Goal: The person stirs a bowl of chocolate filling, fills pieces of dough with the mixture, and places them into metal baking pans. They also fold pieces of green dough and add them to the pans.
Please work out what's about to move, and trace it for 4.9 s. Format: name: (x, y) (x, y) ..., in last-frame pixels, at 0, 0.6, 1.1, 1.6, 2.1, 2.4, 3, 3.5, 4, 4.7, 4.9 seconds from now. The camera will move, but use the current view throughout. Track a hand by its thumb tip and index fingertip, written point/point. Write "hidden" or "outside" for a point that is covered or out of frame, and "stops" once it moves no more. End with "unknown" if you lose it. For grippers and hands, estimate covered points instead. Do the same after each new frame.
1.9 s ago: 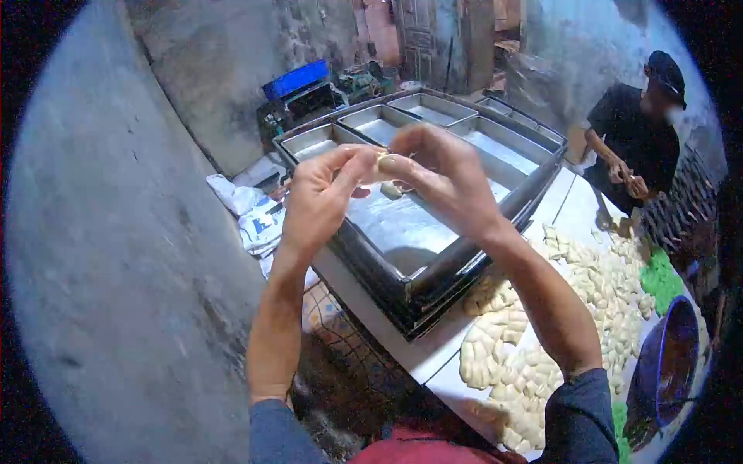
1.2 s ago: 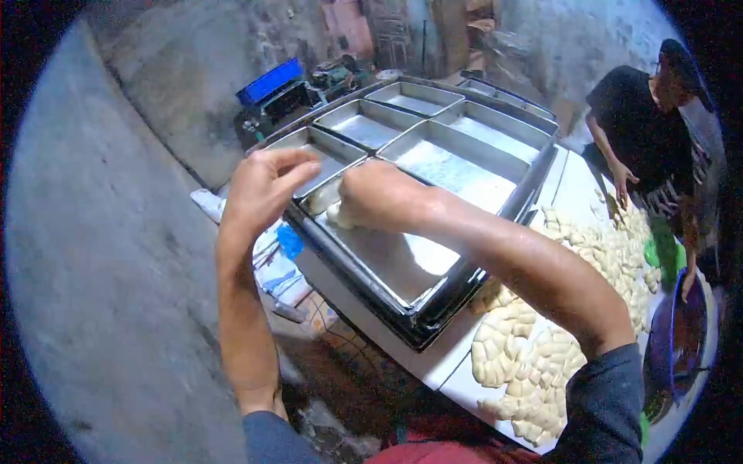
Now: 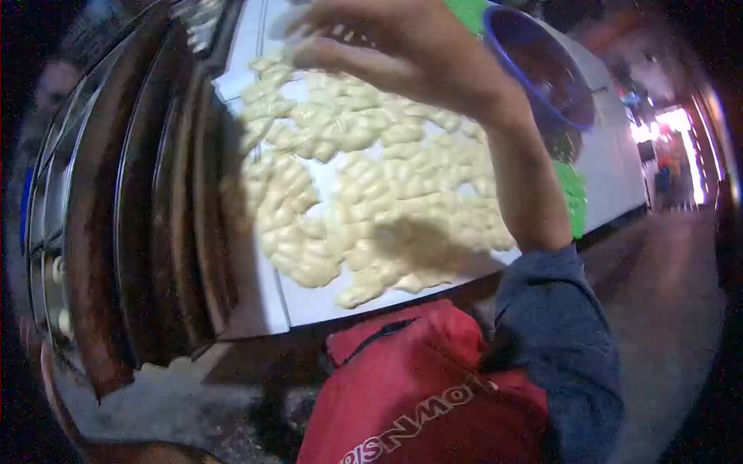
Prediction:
green dough piece: hidden hidden hidden (577, 232) (582, 242) (578, 247) (582, 246) (604, 259) (588, 224) (564, 193) (557, 194)
left hand: (53, 349)/(36, 320) (474, 209)/(470, 195) (539, 207)/(539, 198) (560, 204)/(560, 198) (579, 222)/(585, 211) (576, 237)/(587, 227) (576, 234)/(589, 230) (572, 233)/(578, 234) (594, 225)/(586, 228) (573, 198)/(565, 192) (563, 192)/(557, 189)
right hand: (306, 60)/(296, 38) (575, 218)/(572, 219) (574, 228)/(575, 228) (585, 239)/(589, 239) (595, 242)/(592, 238) (578, 242)/(581, 238) (582, 240)/(584, 238) (613, 261)/(611, 258) (595, 225)/(597, 224) (572, 194)/(570, 183) (563, 195)/(559, 186)

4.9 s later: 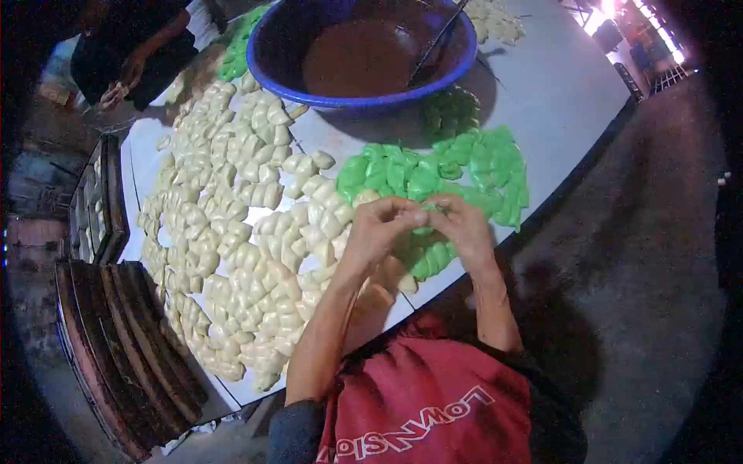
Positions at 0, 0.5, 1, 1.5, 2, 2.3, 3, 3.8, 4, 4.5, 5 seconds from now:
green dough piece: (428, 211) (410, 185) (365, 79) (355, 100) (281, 146) (226, 228) (164, 327) (147, 424) outside (109, 432) (108, 435)
left hand: (420, 218)/(418, 210) (414, 189)/(396, 142) (380, 181)/(368, 155) (332, 204)/(332, 193) (255, 169)/(285, 149) (208, 246)/(222, 231) (162, 337)/(165, 322) (143, 421)/(142, 413) unknown
right hand: (428, 217)/(426, 200) (411, 196)/(412, 174) (356, 62)/(359, 67) (345, 98)/(350, 100) (267, 109)/(265, 113) (230, 236)/(221, 207) (182, 339)/(168, 331) (162, 430)/(139, 427) (134, 456)/(121, 463) (108, 424)/(104, 414) (108, 425)/(102, 423)

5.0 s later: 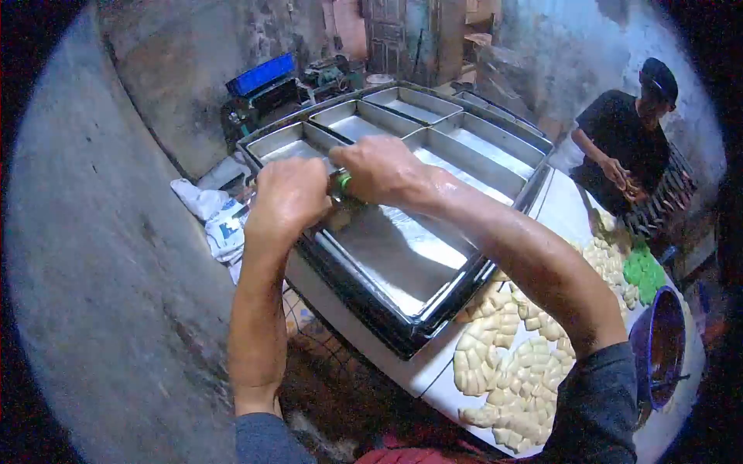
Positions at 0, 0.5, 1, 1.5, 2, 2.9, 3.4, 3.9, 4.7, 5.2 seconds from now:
green dough piece: (344, 181) (344, 179) (356, 200) stops
cream dough piece: hidden hidden hidden hidden hidden hidden (565, 442) (568, 460) (605, 428) (646, 402)
left hand: (318, 194)/(308, 186) (324, 201)/(319, 192) (335, 198)/(325, 186) (338, 195)/(345, 180) (346, 200)/(346, 182) (499, 418)/(505, 401) (554, 435)/(562, 432) (565, 454)/(585, 445) (604, 430)/(604, 423) (640, 417)/(642, 392)
right hand: (352, 182)/(345, 164) (351, 177)/(352, 160) (367, 160)/(369, 160) (375, 186)/(369, 179) (375, 192)/(372, 181) (605, 392)/(604, 389) (559, 449)/(567, 443) (567, 458)/(571, 457) (604, 431)/(608, 427) (659, 396)/(659, 393)

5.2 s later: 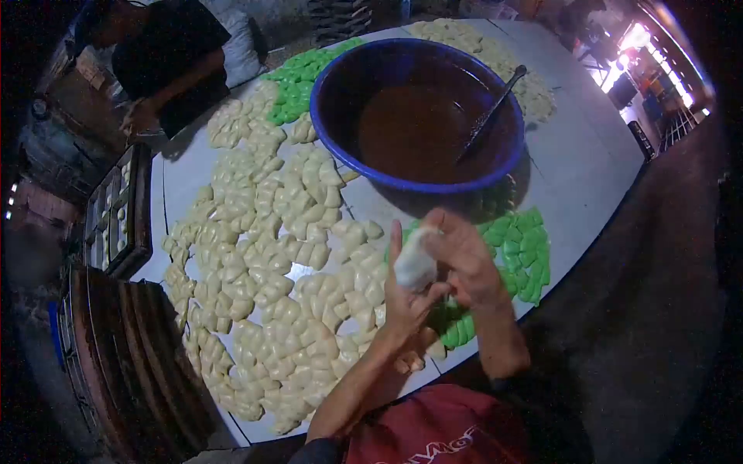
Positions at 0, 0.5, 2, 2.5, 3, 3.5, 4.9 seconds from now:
cream dough piece: (416, 261) (415, 168) (212, 376) (201, 406) (169, 452) (101, 436) hidden
left hand: (441, 281)/(408, 232) (392, 292)/(388, 275) (192, 366)/(199, 353) (199, 411)/(194, 394) (155, 452)/(154, 436) unknown
right hand: (428, 239)/(421, 231) (415, 178)/(415, 175) (220, 389)/(199, 375) (195, 404)/(188, 402) (181, 457)/(161, 458) (102, 442)/(96, 429) (529, 328)/(531, 323)

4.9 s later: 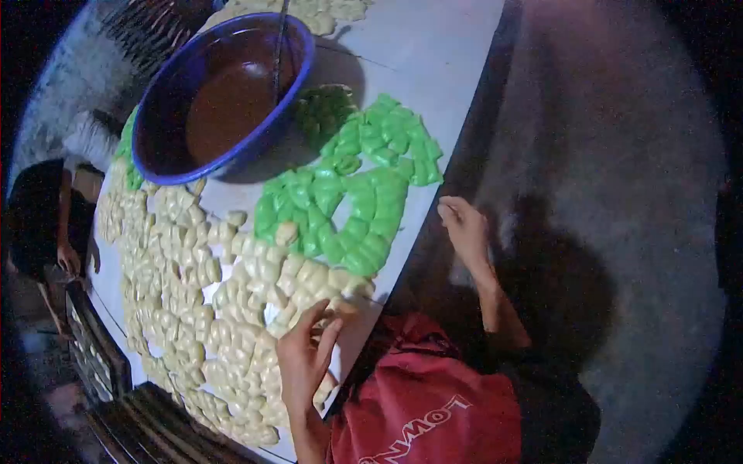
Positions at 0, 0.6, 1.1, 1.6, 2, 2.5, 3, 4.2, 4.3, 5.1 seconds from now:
small cream dough scrap: hidden hidden hidden hidden hidden hidden hidden (361, 261) (361, 261) (363, 225)
green dough piece: (365, 260) (365, 260) (365, 260) (365, 260) (371, 255) (379, 249) (369, 255) (359, 250) (362, 239) (345, 241)
left hand: (335, 323)/(324, 303) (401, 204)/(391, 192) (353, 191)/(349, 176) (345, 194)/(340, 176) (326, 259)/(323, 246) (342, 291)/(333, 284) (370, 271)/(354, 269) (353, 270)/(352, 254) (354, 259)/(355, 249) (346, 240)/(341, 232)
right hand: (442, 209)/(442, 202) (439, 180)/(442, 175) (406, 166)/(403, 152) (394, 152)/(393, 142) (370, 271)/(356, 256) (392, 259)/(385, 235) (380, 249)/(376, 240) (383, 250)/(361, 235) (383, 235)/(367, 214) (377, 232)/(370, 221)

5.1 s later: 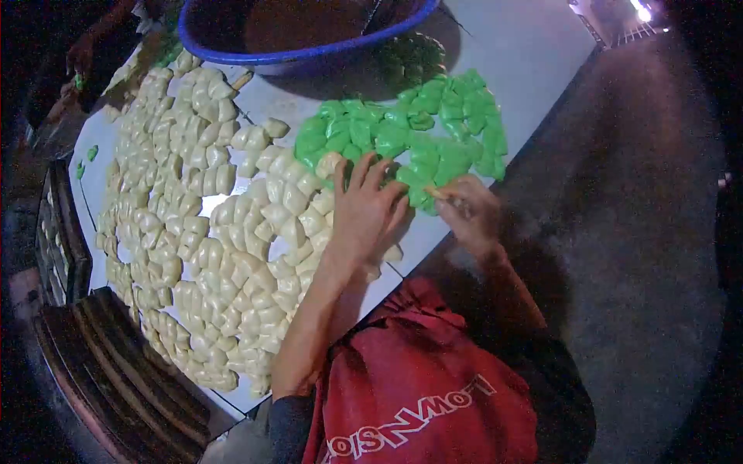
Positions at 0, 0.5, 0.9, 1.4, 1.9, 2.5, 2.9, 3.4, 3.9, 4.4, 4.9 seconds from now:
green dough piece: (425, 201) (425, 201) (409, 206) (412, 215) (434, 214) (428, 213) (425, 217) (449, 227) (445, 227) (442, 227) (476, 252)
left hand: (402, 199)/(399, 188) (384, 244)/(384, 233) (383, 220)/(384, 208) (376, 209)/(377, 196) (403, 215)/(407, 203) (403, 212)/(410, 204) (394, 216)/(400, 205) (384, 217)/(393, 206) (418, 229)/(426, 214) (432, 238)/(440, 204) (408, 234)/(422, 214)
right hand: (438, 204)/(438, 191) (374, 82)/(383, 76) (415, 220)/(413, 201) (414, 238)/(405, 222) (444, 217)/(443, 199) (430, 213)/(428, 197) (422, 216)/(426, 197) (464, 210)/(460, 197) (442, 236)/(448, 212) (430, 233)/(436, 211) (505, 242)/(471, 225)

